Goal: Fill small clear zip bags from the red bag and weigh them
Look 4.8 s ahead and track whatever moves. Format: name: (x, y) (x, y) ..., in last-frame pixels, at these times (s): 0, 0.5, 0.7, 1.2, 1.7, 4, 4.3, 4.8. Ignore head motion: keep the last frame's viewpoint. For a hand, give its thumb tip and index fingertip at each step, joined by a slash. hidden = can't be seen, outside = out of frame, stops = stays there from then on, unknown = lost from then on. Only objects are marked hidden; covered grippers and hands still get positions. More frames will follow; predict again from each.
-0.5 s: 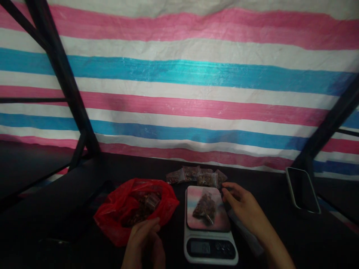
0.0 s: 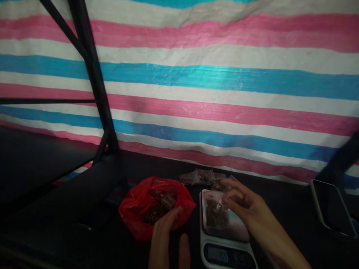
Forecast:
small clear zip bag: (217, 212) (169, 208) (163, 210) (162, 215) (158, 207) (211, 208) (196, 195) (188, 189)
left hand: (180, 218)/(183, 208) (167, 212)/(164, 211) (158, 212)/(157, 210) (153, 216)/(158, 208) (150, 216)/(152, 196) (194, 215)/(188, 201) (193, 182)/(190, 179) (188, 176)/(192, 180)
right hand: (222, 195)/(219, 183) (166, 190)/(163, 190) (160, 193)/(156, 196) (156, 199)/(155, 202) (165, 191)/(167, 186) (220, 196)/(220, 191) (206, 179)/(208, 175) (191, 174)/(197, 170)

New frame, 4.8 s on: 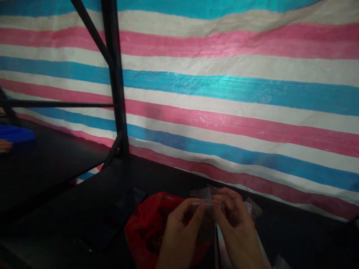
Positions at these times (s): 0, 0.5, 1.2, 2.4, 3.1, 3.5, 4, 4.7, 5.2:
small clear zip bag: (206, 217) (195, 223) (202, 227) (250, 217) stops
small clear zip bag: hidden hidden hidden hidden outside outside (195, 234) (158, 239) (150, 230)
left hand: (210, 203)/(211, 205) (195, 206)/(195, 210) (201, 210)/(202, 213) (173, 213)/(179, 211) (181, 214)/(185, 214) outside/(241, 232) (204, 244)/(202, 235) (166, 238)/(168, 243) (166, 218)/(162, 219)
right hand: (211, 199)/(217, 192) (198, 206)/(206, 188) (202, 206)/(208, 192) (283, 208)/(291, 210) (287, 261)/(281, 261) (263, 261)/outside (223, 230)/(218, 232) (189, 240)/(172, 225) (191, 245)/(174, 233)

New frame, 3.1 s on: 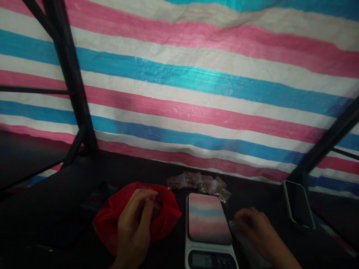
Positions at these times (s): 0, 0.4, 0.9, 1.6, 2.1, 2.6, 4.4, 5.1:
small clear zip bag: (238, 232) (206, 224) (160, 209) (128, 223) (119, 216) (116, 217) (127, 219) (111, 213)
small clear scoop cup: (153, 208) (153, 208) hidden hidden (149, 212) (148, 208) (153, 213) (144, 214)
left hand: (150, 197)/(155, 197) (211, 251)/(202, 202) (164, 214)/(168, 210) (136, 220)/(139, 225) (136, 203)/(133, 206) (131, 197)/(127, 202) (136, 225)/(135, 201) (129, 209)/(121, 192)
right hand: (236, 218)/(233, 219) (210, 216)/(209, 227) (185, 202)/(181, 205) (162, 220)/(146, 211) (163, 223)/(147, 217) (150, 216)/(140, 205) (168, 218)/(153, 209) (148, 229)/(137, 217)

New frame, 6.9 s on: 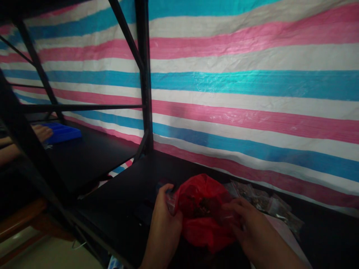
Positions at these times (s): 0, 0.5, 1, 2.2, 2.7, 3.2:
small clear zip bag: (171, 202) (191, 218) (191, 208) (189, 204) (192, 212) (182, 206)
red plastic bag: (204, 211) (210, 222) (213, 222) (211, 219) (207, 213) (204, 216)
small clear scoop cup: (225, 214) (222, 220) (223, 222) (213, 212) (196, 203) (215, 192)
left hand: (184, 205)/(174, 186) (196, 234)/(189, 191) (207, 224)/(192, 188) (205, 207)/(193, 186) (198, 209)/(193, 189) (195, 200)/(190, 187)
right hand: (231, 228)/(214, 219) (234, 228)/(214, 216) (234, 231)/(215, 215) (216, 213)/(209, 199) (205, 214)/(182, 203) (217, 196)/(209, 186)

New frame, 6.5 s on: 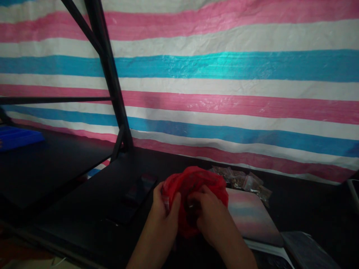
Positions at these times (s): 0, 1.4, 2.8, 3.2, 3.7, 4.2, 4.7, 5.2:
small clear zip bag: (167, 203) (157, 197) (165, 198) (170, 208) (176, 207) (166, 204) (170, 204) (167, 200)
red plastic bag: (194, 198) (189, 194) (199, 193) (198, 194) (199, 197) (193, 196) stops
small clear scoop cup: (193, 208) (193, 202) (174, 187) (198, 207) (204, 211) (196, 201) (187, 190) (173, 190)
left hand: (178, 193)/(169, 181) (174, 192)/(164, 178) (178, 196)/(175, 182) (183, 204)/(175, 192) (186, 200)/(181, 190) (180, 195)/(170, 183) (183, 196)/(178, 189) (181, 198)/(171, 182)
right hand: (204, 215)/(187, 202) (196, 212)/(184, 197) (187, 193)/(164, 180) (210, 210)/(193, 198) (214, 222)/(193, 212) unknown

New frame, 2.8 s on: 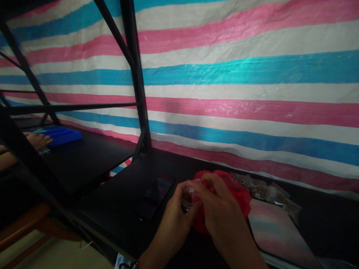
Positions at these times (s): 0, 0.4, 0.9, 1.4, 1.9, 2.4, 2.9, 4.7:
small clear zip bag: (187, 199) (191, 209) (197, 209) (188, 204) (192, 205) (189, 201) (169, 205) (221, 212)
red plastic bag: (222, 198) (218, 199) (220, 202) (215, 200) (217, 200) (217, 200) (211, 202) (208, 198)
small clear scoop cup: (195, 189) (216, 212) (222, 217) (215, 206) (207, 193) (194, 192) hidden hidden
left hand: (199, 199)/(195, 184) (203, 207)/(194, 194) (207, 203)/(200, 193) (200, 198)/(189, 185) (203, 199)/(197, 191) (202, 201)/(191, 184) (185, 193)/(169, 181) (212, 204)/(212, 196)
right hand: (208, 197)/(185, 181) (229, 217)/(211, 203) (235, 231)/(212, 217) unknown

